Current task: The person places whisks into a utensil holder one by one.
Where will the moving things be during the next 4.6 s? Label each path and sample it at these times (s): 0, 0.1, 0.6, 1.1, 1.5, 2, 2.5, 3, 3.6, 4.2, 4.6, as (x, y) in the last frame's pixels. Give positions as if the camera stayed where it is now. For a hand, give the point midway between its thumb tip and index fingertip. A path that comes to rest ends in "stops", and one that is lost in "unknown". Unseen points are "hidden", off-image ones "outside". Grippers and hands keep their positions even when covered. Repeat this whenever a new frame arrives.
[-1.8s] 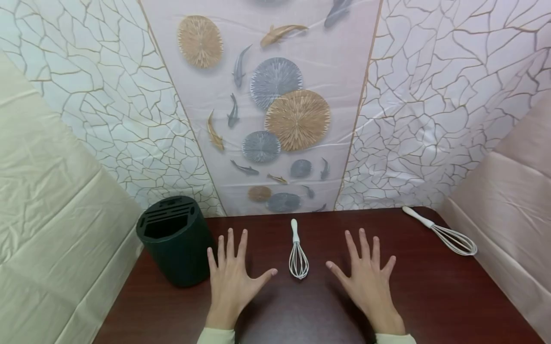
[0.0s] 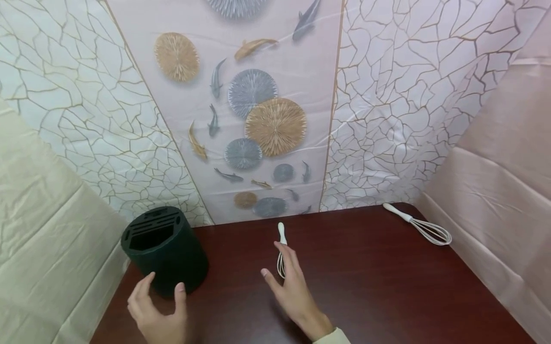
dark green utensil holder: (165, 252) (165, 252) (165, 252) (165, 252) (165, 252) (164, 253) (163, 252) (172, 255) (189, 252) (210, 246) (225, 242)
left hand: (172, 276) (161, 277) (125, 271) (108, 262) (124, 253) (132, 247) (134, 248) (145, 247) (167, 246) (198, 240) (211, 235)
right hand: (273, 253) (271, 255) (249, 257) (223, 256) (204, 259) (200, 246) (191, 245) (200, 242) (217, 239) (239, 232) (253, 229)

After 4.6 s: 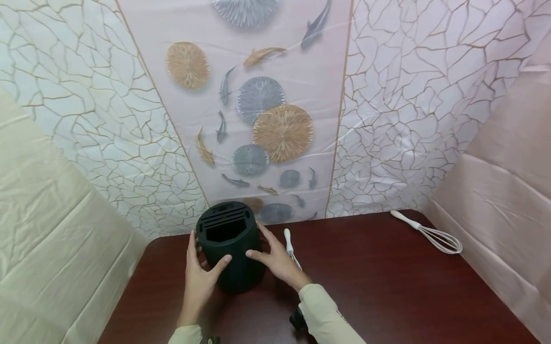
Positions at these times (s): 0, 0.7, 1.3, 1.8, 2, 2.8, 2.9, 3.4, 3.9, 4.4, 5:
dark green utensil holder: (232, 247) (245, 244) (255, 241) (256, 240) (256, 240) (257, 240) (256, 241) (256, 241) (256, 241) (257, 240) (277, 237)
white whisk: (292, 255) (292, 255) (292, 255) (291, 256) (295, 257) (351, 254) stops
left hand: (217, 240) (234, 235) (246, 233) (247, 233) (247, 232) (245, 233) (246, 233) (245, 233) (245, 233) (247, 233) (267, 228)
right hand: (259, 234) (276, 229) (302, 241) (298, 254) (303, 256) (360, 250) (363, 250) (352, 230) (300, 225) (280, 228) (299, 225)

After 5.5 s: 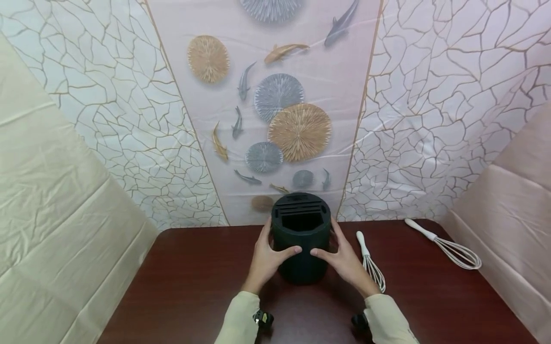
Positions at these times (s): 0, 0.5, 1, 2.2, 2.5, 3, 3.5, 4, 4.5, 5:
white whisk: (368, 262) (368, 262) (368, 262) (367, 268) (364, 264) (369, 270) (371, 271) (368, 272) (365, 263) (359, 244)
left hand: (290, 228) (289, 216) (295, 215) stops
right hand: (326, 229) (329, 230) (346, 233) (370, 265) (368, 260) (373, 259) (381, 265) (371, 264) (370, 253) (364, 232)

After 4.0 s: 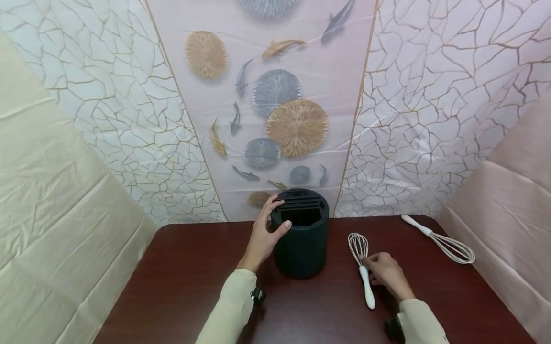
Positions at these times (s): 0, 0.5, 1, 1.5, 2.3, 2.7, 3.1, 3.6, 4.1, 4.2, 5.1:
white whisk: (362, 265) (360, 256) (355, 235) (348, 211) (338, 183) (331, 176) (321, 185) (316, 194) (316, 199) (316, 200) (306, 203)
right hand: (367, 259) (366, 248) (360, 228) (356, 205) (344, 178) (335, 176) (325, 185) (321, 192) (321, 195) (321, 197) (313, 198)

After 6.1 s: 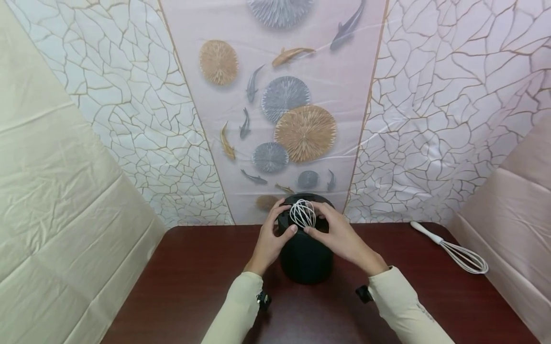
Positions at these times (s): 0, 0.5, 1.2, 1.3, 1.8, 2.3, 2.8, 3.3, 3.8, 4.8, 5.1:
white whisk: (448, 247) (448, 247) (448, 247) (448, 247) (448, 247) (448, 247) (448, 247) (447, 246) (444, 249) (416, 252) (406, 261)
right hand: (310, 214) (312, 214) (323, 213) (330, 212) (376, 200) (399, 201) (397, 213) (432, 234) (442, 245) (414, 249) (406, 257)

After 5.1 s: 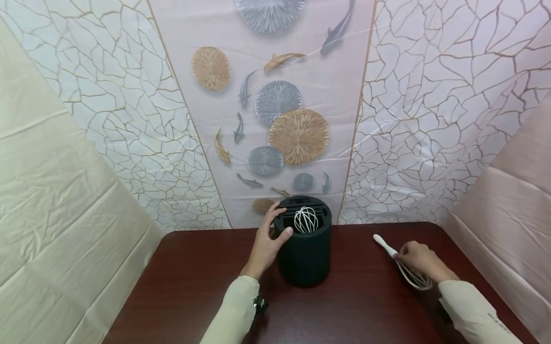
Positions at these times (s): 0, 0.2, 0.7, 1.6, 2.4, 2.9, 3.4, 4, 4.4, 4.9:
white whisk: (400, 261) (392, 267) (376, 264) (376, 265) (372, 265) (360, 268) (358, 271) (345, 289) (347, 296) (352, 296)
right hand: (402, 258) (395, 263) (383, 249) (377, 260) (372, 263) (363, 265) (361, 267) (351, 284) (352, 290) (358, 258)

